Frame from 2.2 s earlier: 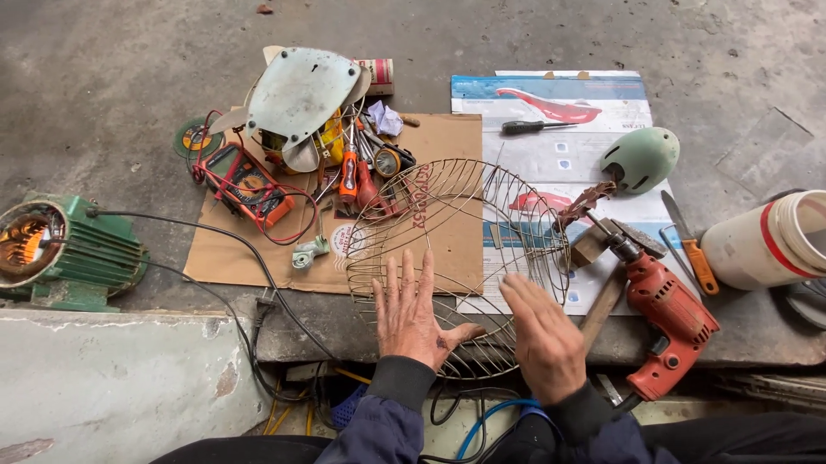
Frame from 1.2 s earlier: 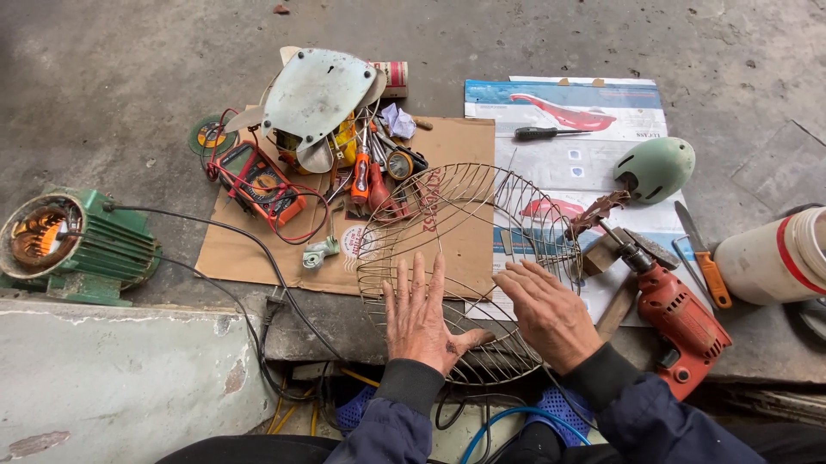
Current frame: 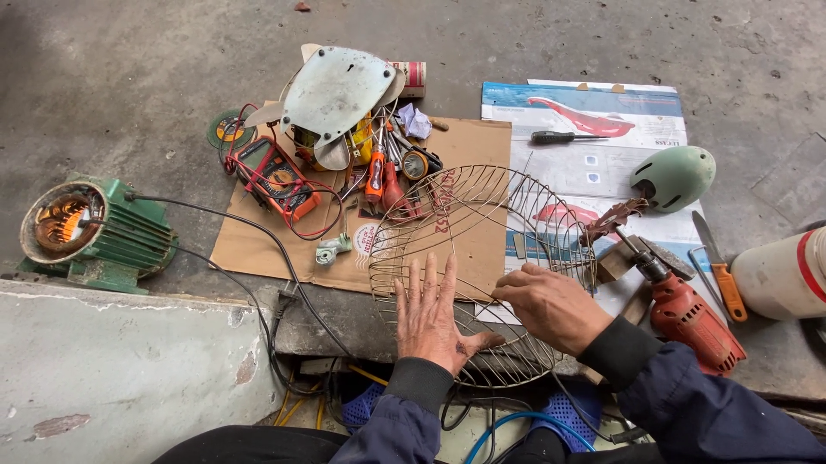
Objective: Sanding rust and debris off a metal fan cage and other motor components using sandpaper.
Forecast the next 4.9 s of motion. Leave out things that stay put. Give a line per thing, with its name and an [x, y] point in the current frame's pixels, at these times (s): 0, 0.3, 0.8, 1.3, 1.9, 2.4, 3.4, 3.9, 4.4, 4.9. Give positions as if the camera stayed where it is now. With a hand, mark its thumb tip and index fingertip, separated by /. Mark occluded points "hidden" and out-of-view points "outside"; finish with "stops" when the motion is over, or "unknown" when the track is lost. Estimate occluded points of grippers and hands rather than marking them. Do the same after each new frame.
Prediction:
small piece of sandpaper: [497, 291] [506, 291] [497, 294] [542, 294] [525, 279] [514, 307] [486, 284] stops
left hand: [504, 346]/[450, 256] [502, 339]/[453, 255] [496, 342]/[449, 257] [499, 347]/[448, 257] [497, 338]/[451, 257] [506, 341]/[495, 309] [491, 292]/[491, 286] [489, 290]/[484, 288] stops
right hand: [513, 301]/[496, 294] [526, 297]/[507, 297] [520, 316]/[504, 291] [548, 303]/[539, 288] [528, 284]/[525, 280] [532, 318]/[525, 289] [543, 300]/[572, 278] stops

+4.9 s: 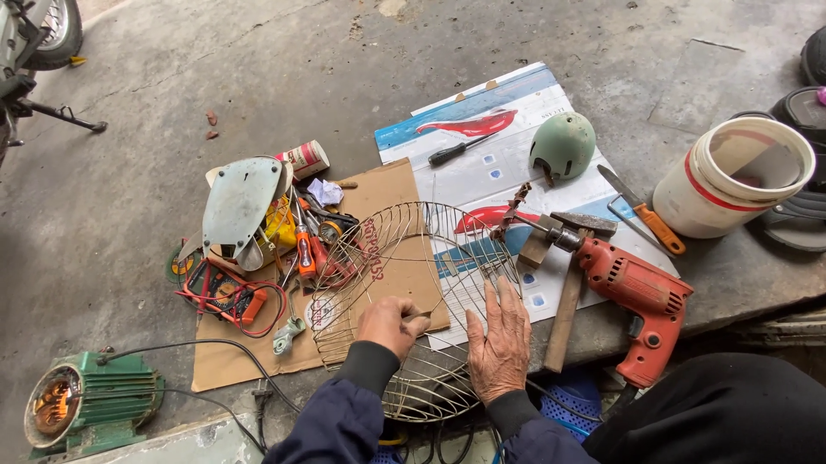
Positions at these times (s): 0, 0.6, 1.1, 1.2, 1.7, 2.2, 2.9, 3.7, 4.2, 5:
small piece of sandpaper: [417, 316] [429, 300] [432, 302] [424, 302] [432, 345] [490, 308] [461, 289] [459, 293] stops
left hand: [421, 324]/[418, 325] [436, 307]/[427, 311] [433, 292]/[430, 300] [432, 295]/[428, 293] [434, 368]/[434, 339] [449, 353]/[398, 305] [472, 367]/[382, 304] [469, 364]/[384, 303] stops
right hand: [468, 318]/[487, 284] [469, 317]/[486, 283] [470, 317]/[486, 284] [469, 317]/[485, 283] [485, 342]/[485, 318] [491, 309]/[490, 303] [464, 294]/[471, 299] [462, 297]/[476, 304] [461, 297]/[480, 306] [454, 300]/[474, 314]

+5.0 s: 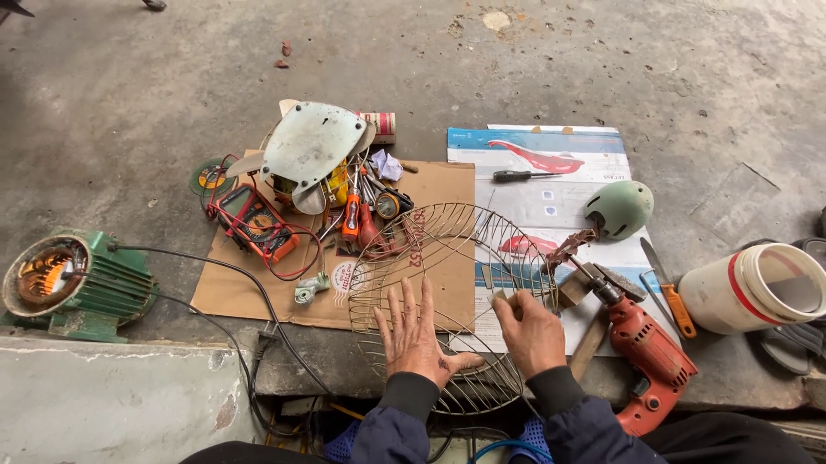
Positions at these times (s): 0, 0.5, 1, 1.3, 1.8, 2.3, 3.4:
small piece of sandpaper: [505, 300] [490, 274] [489, 276] [486, 300] [460, 323] [442, 308] [459, 313]
left hand: [479, 364]/[423, 281] [479, 364]/[423, 282] [483, 364]/[425, 280] [461, 347]/[387, 280] [458, 350]/[377, 284] [460, 351]/[379, 284] [459, 348]/[383, 281]
right hand: [497, 302]/[510, 321] [488, 282]/[498, 306] [491, 296]/[496, 318] [490, 311]/[485, 298] [475, 340]/[458, 314] [461, 330]/[441, 300] [480, 336]/[456, 307]

